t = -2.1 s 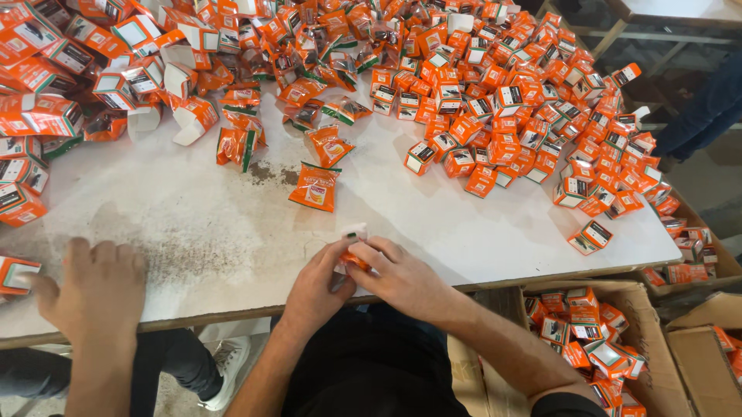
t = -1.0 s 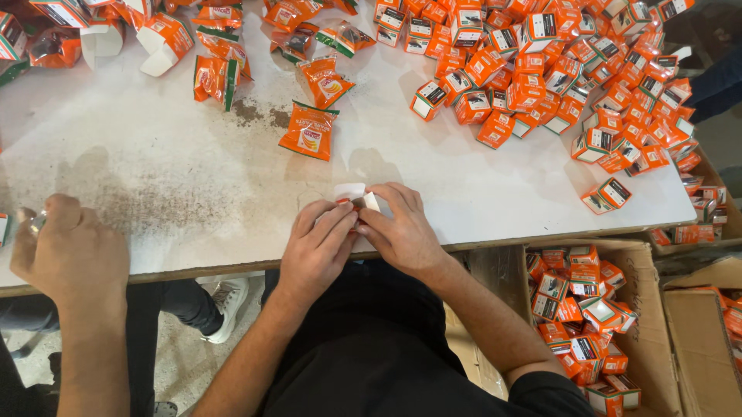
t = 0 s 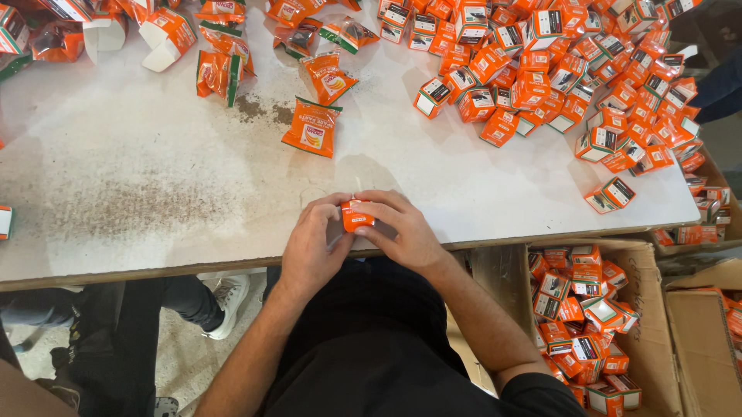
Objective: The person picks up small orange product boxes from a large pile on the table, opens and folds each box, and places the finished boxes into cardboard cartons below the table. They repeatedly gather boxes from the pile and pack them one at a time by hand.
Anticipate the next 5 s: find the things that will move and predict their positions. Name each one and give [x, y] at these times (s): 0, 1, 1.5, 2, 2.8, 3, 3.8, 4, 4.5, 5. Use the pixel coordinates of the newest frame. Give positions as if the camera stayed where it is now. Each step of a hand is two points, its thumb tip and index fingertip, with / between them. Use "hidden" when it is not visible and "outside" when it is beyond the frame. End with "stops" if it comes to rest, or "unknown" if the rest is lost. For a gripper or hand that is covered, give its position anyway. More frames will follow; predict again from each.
small orange product box: [357, 215] [446, 125] [456, 110] stops
small orange product box: [167, 38] [167, 38] [170, 35] [331, 190] [358, 209] [360, 209] [354, 208] [358, 214] [359, 211] [365, 210]
orange plastic pouch: [312, 127] [312, 127] [319, 144] [406, 193] [389, 203] [392, 202] [363, 203] [362, 216] stops
left hand: [353, 232]/[333, 216] [298, 168]/[285, 127] [182, 25]/[178, 25] [309, 212]/[323, 198] [346, 235]/[335, 218] [357, 228]/[342, 207] [355, 231]/[346, 191] [354, 232]/[350, 197] [360, 233]/[355, 201] [354, 231]/[359, 207]
right hand: [360, 231]/[355, 205] [424, 150]/[431, 124] [309, 156]/[310, 141] [395, 192]/[399, 189] [376, 198]/[377, 189] [379, 197]/[381, 190] [355, 227]/[351, 203] [372, 237]/[365, 202] [367, 223]/[363, 205] [362, 230]/[361, 201]

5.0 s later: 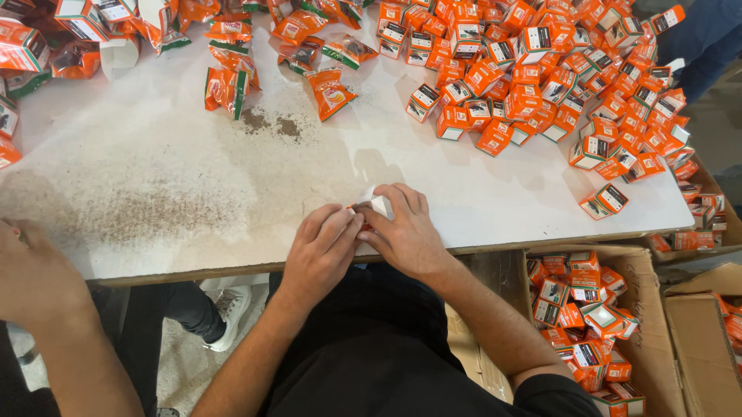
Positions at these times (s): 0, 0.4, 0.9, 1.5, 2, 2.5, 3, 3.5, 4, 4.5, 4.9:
small orange product box: [365, 217] [365, 212] [364, 213] [361, 220] [395, 162] [426, 103] stops
small orange product box: hidden hidden hidden hidden hidden hidden [207, 44] [313, 209] [344, 212] [357, 225] [361, 222]
orange plastic pouch: [329, 93] [329, 93] [329, 93] [329, 93] [329, 93] [323, 94] [362, 156] [397, 206] [376, 230] [396, 229] [390, 218]
left hand: [355, 238]/[359, 214] [358, 235]/[358, 213] [357, 240]/[356, 225] [357, 239]/[343, 220] [308, 178]/[302, 144] [226, 28]/[204, 0] [220, 43]/[206, 39] [320, 214]/[313, 203] [352, 232]/[347, 208] [336, 247]/[346, 227] [364, 244]/[349, 217]
right hand: [363, 237]/[361, 209] [364, 233]/[370, 194] [368, 228]/[359, 212] [366, 235]/[361, 217] [397, 181]/[395, 166] [305, 107]/[302, 73] [348, 158]/[347, 137] [395, 202]/[390, 198] [353, 233]/[357, 212] [372, 219]/[371, 210] [375, 209]/[382, 205]

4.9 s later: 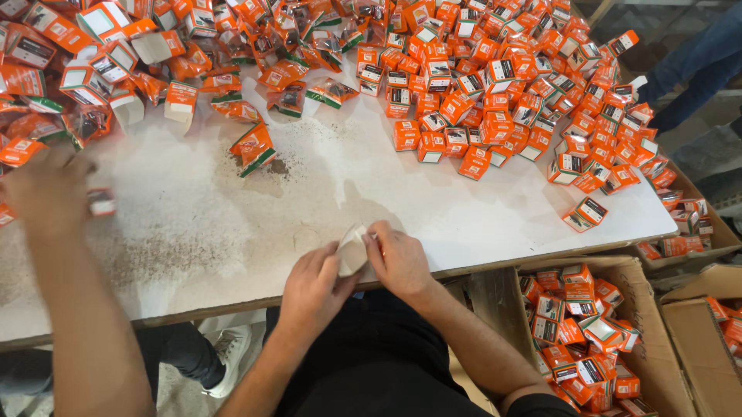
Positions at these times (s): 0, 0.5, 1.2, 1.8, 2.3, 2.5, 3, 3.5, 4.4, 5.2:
small orange product box: [100, 203] [100, 203] [100, 203] [100, 203] [100, 203] [100, 203] [100, 203] [100, 203] [100, 203] [140, 182]
orange plastic pouch: [379, 246] [372, 240] [351, 244] [355, 241] [356, 245] [357, 247] [358, 252] hidden hidden hidden
orange plastic pouch: [253, 149] [253, 149] [253, 149] [253, 149] [253, 149] [253, 149] [253, 149] [253, 149] [253, 149] [346, 205]
left hand: [357, 273]/[339, 247] [355, 266]/[348, 224] [356, 267]/[333, 235] [352, 263]/[354, 242] [351, 263]/[339, 247] [349, 264]/[340, 248] [356, 270]/[337, 255] [350, 269]/[333, 252] [346, 270]/[343, 259] [127, 164]/[82, 164]
right hand: [366, 238]/[373, 233] [386, 261]/[384, 235] [367, 248]/[356, 234] [369, 247]/[370, 222] [357, 260]/[343, 238] [357, 263]/[346, 236] [372, 261]/[362, 235] [364, 273]/[351, 246] [365, 270]/[350, 250] [332, 225]/[337, 201]

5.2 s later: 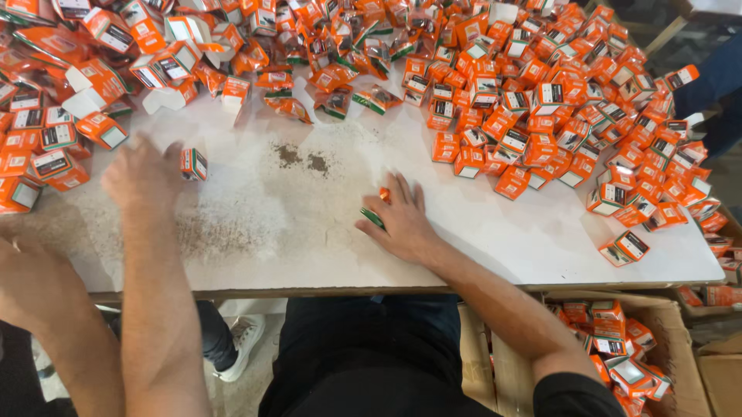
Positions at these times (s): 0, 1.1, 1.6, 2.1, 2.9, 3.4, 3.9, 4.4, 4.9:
small orange product box: [189, 163] [367, 240] [377, 241] [378, 242] [382, 240] [381, 242] [382, 244] [379, 252] [383, 243]
orange plastic pouch: [377, 208] [390, 237] [412, 238] [380, 247] [385, 244] [382, 243] hidden hidden hidden
left hand: [180, 145]/[141, 141] [374, 262]/[359, 242] [383, 262]/[379, 224] [375, 269]/[376, 231] [378, 264]/[379, 240] [377, 267]/[375, 247] [377, 263]/[367, 251] [378, 263]/[370, 238] [373, 268]/[373, 252]
right hand: [361, 226]/[368, 204] [385, 235]/[390, 229] [415, 257]/[414, 230] [387, 244]/[384, 229] [398, 248]/[392, 228] [389, 240]/[373, 234] [386, 247]/[374, 232] [387, 254]/[380, 234] [390, 261]/[379, 237]

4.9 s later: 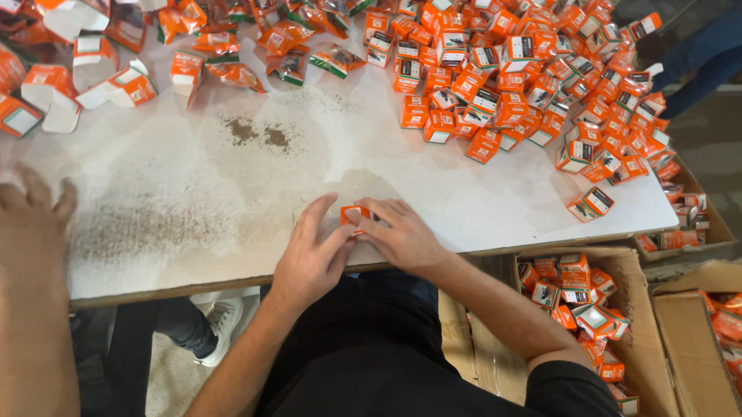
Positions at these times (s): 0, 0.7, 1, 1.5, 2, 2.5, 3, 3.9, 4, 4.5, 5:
small orange product box: [356, 219] [463, 140] stops
orange plastic pouch: hidden hidden hidden hidden hidden [339, 158] [396, 150] [386, 212] [387, 205] [440, 216] [465, 235]
bunch of orange pouches and boxes: hidden hidden outside [282, 2] [287, 121] [261, 138] [254, 136] stops
left hand: [348, 245]/[347, 229] [271, 101]/[251, 62] outside outside [303, 77]/[296, 59] [315, 92]/[309, 70] unknown
right hand: [365, 236]/[351, 212] [392, 240]/[387, 214] [392, 260]/[385, 234] unknown

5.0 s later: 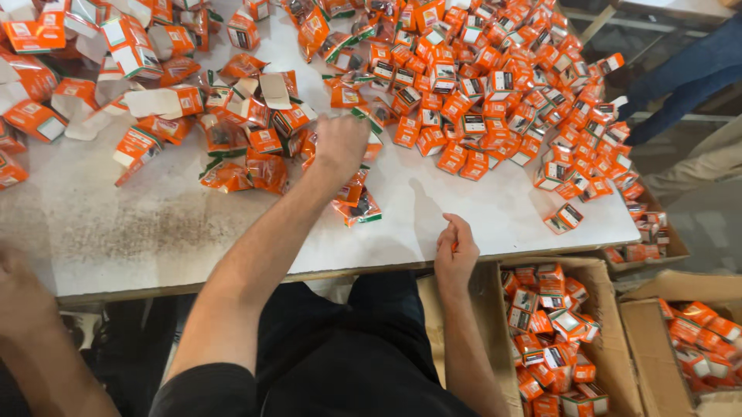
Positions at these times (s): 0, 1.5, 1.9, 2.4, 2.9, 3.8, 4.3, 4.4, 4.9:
small orange product box: [351, 139] [346, 253] [341, 241] [344, 240] [346, 239] [347, 238] [346, 237] [342, 238] [345, 246]
orange plastic pouch: [453, 244] hidden [386, 237] [349, 241] [347, 250] [348, 240] hidden hidden hidden
left hand: [360, 142]/[361, 135] [350, 277]/[337, 252] [350, 265]/[342, 221] [348, 267]/[335, 220] [348, 267]/[338, 238] [346, 261]/[338, 237] [347, 260]/[346, 231] [344, 261]/[342, 235] [341, 264]/[331, 245]
right hand: [447, 226]/[444, 215] [356, 242]/[352, 232] [374, 240]/[378, 211] [354, 252]/[342, 232] [344, 257]/[347, 239] [365, 253]/[364, 226] [361, 246]/[352, 231] [359, 244]/[350, 230] [357, 247]/[351, 217]

